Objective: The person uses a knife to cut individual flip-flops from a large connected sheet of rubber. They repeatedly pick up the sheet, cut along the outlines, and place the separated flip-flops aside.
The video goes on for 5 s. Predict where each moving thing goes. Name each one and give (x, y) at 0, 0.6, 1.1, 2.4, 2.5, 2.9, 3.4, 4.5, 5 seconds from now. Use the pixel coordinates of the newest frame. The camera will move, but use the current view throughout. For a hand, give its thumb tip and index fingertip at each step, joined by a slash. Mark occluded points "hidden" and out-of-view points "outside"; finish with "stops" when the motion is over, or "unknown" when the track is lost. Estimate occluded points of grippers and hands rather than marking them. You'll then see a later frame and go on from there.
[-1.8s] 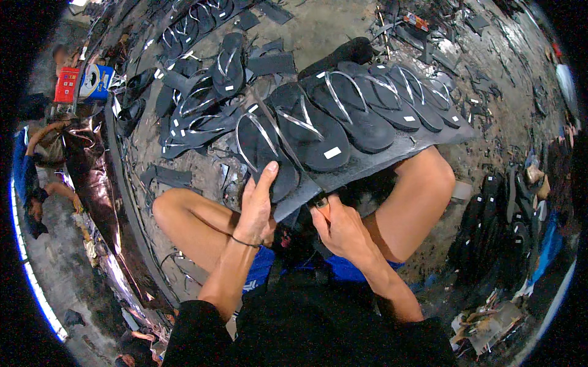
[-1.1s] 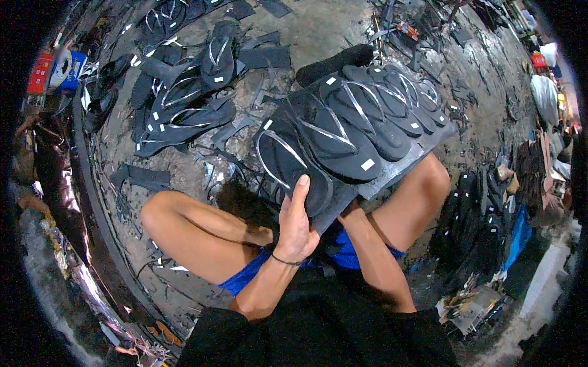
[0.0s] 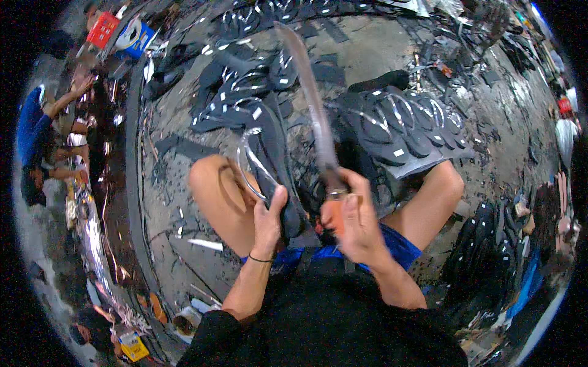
long knife with orange handle: (319, 128) (273, 211) (298, 126) (259, 180) (320, 170) (322, 121) (353, 211) (313, 131) (296, 241)
black flip-flop with silver straps: (271, 170) (262, 202) (281, 213) (270, 245) (269, 229) (269, 185) (285, 165) (301, 239) (263, 261)
left hand: (280, 186)/(285, 187) (264, 223)/(282, 226) (304, 257)/(293, 238) (266, 206)/(258, 184) (279, 200)/(270, 168) (300, 244)/(314, 223) (286, 166)/(297, 157) (296, 280)/(302, 248) (235, 207)/(247, 198)
right hand: (348, 193)/(333, 178) (319, 246)/(317, 226) (304, 175)/(310, 173) (324, 208)/(315, 184) (318, 181)/(298, 159) (349, 193)/(336, 164) (371, 257)/(380, 243) (311, 203)/(316, 190) (341, 273)/(344, 256)

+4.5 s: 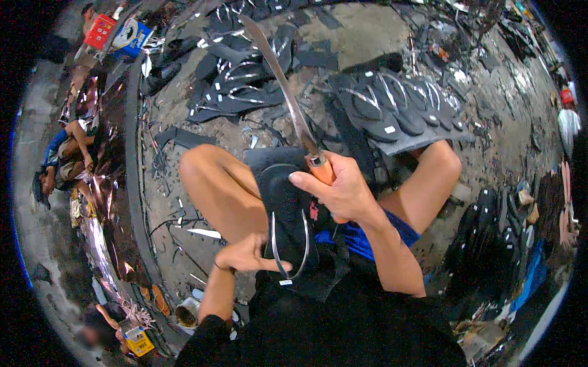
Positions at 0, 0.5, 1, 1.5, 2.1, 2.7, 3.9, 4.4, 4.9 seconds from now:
long knife with orange handle: (296, 110) (285, 223) (280, 216) (247, 147) (325, 200) (271, 203) (357, 134) (345, 134) (376, 144)
black flip-flop with silver straps: (289, 220) (266, 246) (285, 269) (285, 199) (262, 180) (260, 212) (217, 55) stops
black flip-flop with silver straps: (366, 108) (366, 108) (366, 108) (366, 108) (366, 108) (366, 108) (327, 102) (326, 113) (328, 121)
black flip-flop with silver straps: (393, 104) (393, 104) (393, 104) (393, 104) (393, 104) (393, 104) (371, 97) (371, 99) (373, 89)
left hand: (286, 263)/(292, 230) (220, 187)/(233, 179) (269, 221)/(270, 204) (270, 177)/(245, 150) (274, 173)/(283, 158) (274, 221)/(278, 210) (330, 120)/(333, 124) (327, 133)/(332, 133) (326, 134)/(333, 135)
right hand: (296, 181)/(302, 170) (332, 256)/(334, 237) (358, 244)/(359, 217) (338, 189)/(323, 136) (356, 247)/(367, 231) (318, 234)/(313, 218) (358, 185)/(369, 181) (349, 170)/(354, 161) (339, 151)/(341, 135)

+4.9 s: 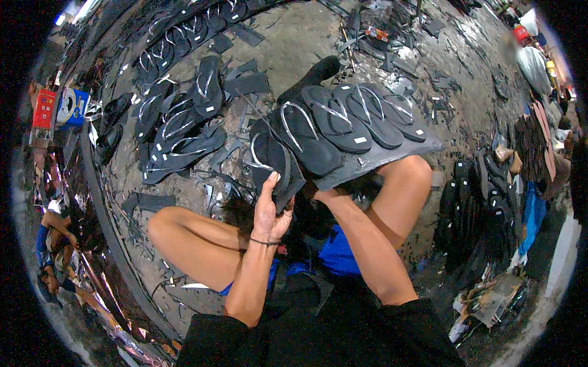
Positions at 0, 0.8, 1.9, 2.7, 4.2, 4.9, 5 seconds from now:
long knife with orange handle: (330, 167) (407, 183) (396, 217) (245, 270) (311, 256) (270, 274) (259, 268)
black flip-flop with silver straps: (271, 161) (166, 173) (243, 252) (229, 295) (240, 233) (234, 256) (230, 257)
left hand: (273, 175)/(281, 173) (171, 251)/(149, 227) (177, 206)/(187, 197) (200, 268)/(199, 252) (227, 241)/(240, 225) (227, 268)/(240, 255) (226, 273)/(240, 261)
right hand: (295, 177)/(293, 159) (420, 187)/(397, 189) (393, 241)/(401, 227) (303, 294)/(298, 277) (351, 291)/(354, 276) (325, 300)/(316, 282) (310, 294)/(300, 274)

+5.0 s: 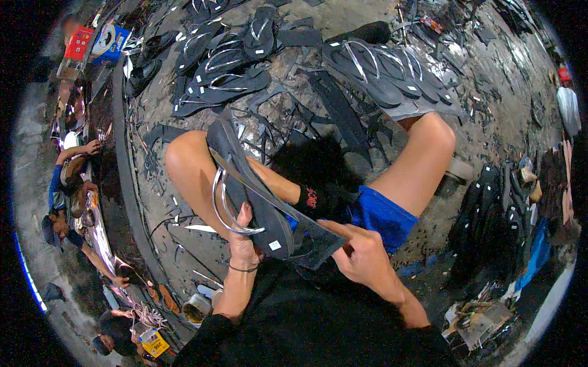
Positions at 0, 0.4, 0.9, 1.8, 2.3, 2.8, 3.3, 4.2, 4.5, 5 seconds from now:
long knife with orange handle: (280, 206) (243, 163) (270, 92) (268, 206) (233, 200) (251, 139) (292, 217) (392, 144) (361, 135) (343, 105)
rubber sheet of connected flip-flops: (390, 79) (390, 79) (390, 79) (390, 79) (390, 79) (390, 79) (390, 79) (397, 89) (393, 91) (394, 100)
black flip-flop with silver straps: (250, 191) (249, 189) (276, 199) (262, 242) (278, 245) (244, 153) (237, 191) (234, 42) stops
black flip-flop with silver straps: (363, 73) (363, 73) (363, 73) (363, 73) (363, 73) (363, 73) (363, 73) (332, 65) (325, 71) (326, 89)
left hand: (242, 206)/(260, 198) (239, 204)/(258, 197) (278, 235)/(271, 219) (232, 202)/(234, 180) (282, 234)/(280, 205) (272, 186)/(277, 163) (257, 204)/(266, 197) (355, 75)/(362, 82) (324, 71)/(334, 85) (328, 99)/(333, 104)
right hand: (327, 246)/(322, 221) (283, 185)/(279, 168) (274, 129)/(285, 139) (336, 235)/(336, 208) (309, 210)/(288, 182) (318, 197)/(320, 165) (338, 253)/(341, 235) (379, 203)/(381, 192) (356, 186)/(364, 179) (349, 153)/(354, 159)

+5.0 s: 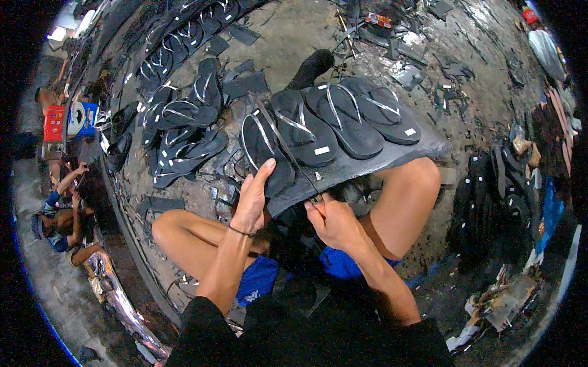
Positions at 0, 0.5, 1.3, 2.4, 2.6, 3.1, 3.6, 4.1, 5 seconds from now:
long knife with orange handle: (291, 158) (265, 155) (218, 152) (220, 267) (197, 270) (213, 172) (284, 251) (243, 264) (229, 267)
rubber sheet of connected flip-flops: (345, 133) (355, 130) (345, 118) stops
black flip-flop with silver straps: (266, 151) (281, 162) (241, 237) (201, 307) (206, 316) (187, 263) (198, 234) (224, 269) (221, 274)
left hand: (271, 161)/(281, 160) (289, 167)/(305, 167) (243, 243)/(240, 224) (197, 277)/(193, 258) (207, 284)/(204, 263) (240, 325)/(235, 303) (205, 235)/(212, 210) (231, 273)/(242, 259) (225, 288)/(242, 277)
right hand: (307, 208)/(317, 208) (313, 187)/(314, 170) (239, 217)/(254, 209) (277, 288)/(269, 272) (252, 289)/(248, 269) (261, 243)/(246, 203) (319, 285)/(323, 268) (291, 294)/(289, 278) (270, 286)/(268, 270)

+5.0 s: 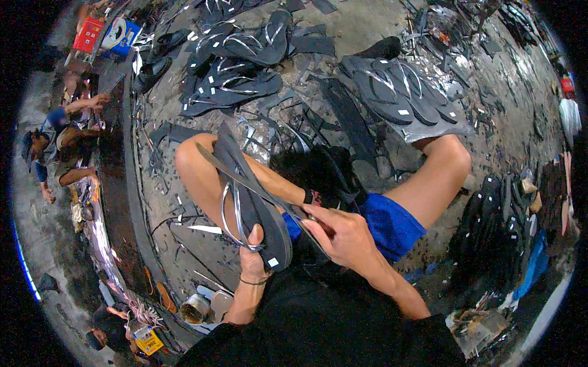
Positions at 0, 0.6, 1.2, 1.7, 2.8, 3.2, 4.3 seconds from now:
long knife with orange handle: (266, 195) (253, 106) (289, 223) (283, 214) (312, 209) (304, 227) (306, 92)
black flip-flop with silver straps: (253, 202) (268, 188) (249, 240) (275, 245) (263, 181) (251, 185) (237, 156)
left hand: (247, 222)/(267, 217) (260, 180)/(258, 159) (222, 199)/(234, 185) (279, 246)/(272, 193) (270, 188)/(284, 180) (256, 200)/(266, 195) (240, 168)/(220, 153)
right hand: (307, 225)/(308, 208) (283, 176)/(293, 151) (336, 250)/(340, 229) (362, 243)/(363, 211) (349, 253)/(356, 233) (349, 265)/(353, 246) (319, 134)/(330, 119)

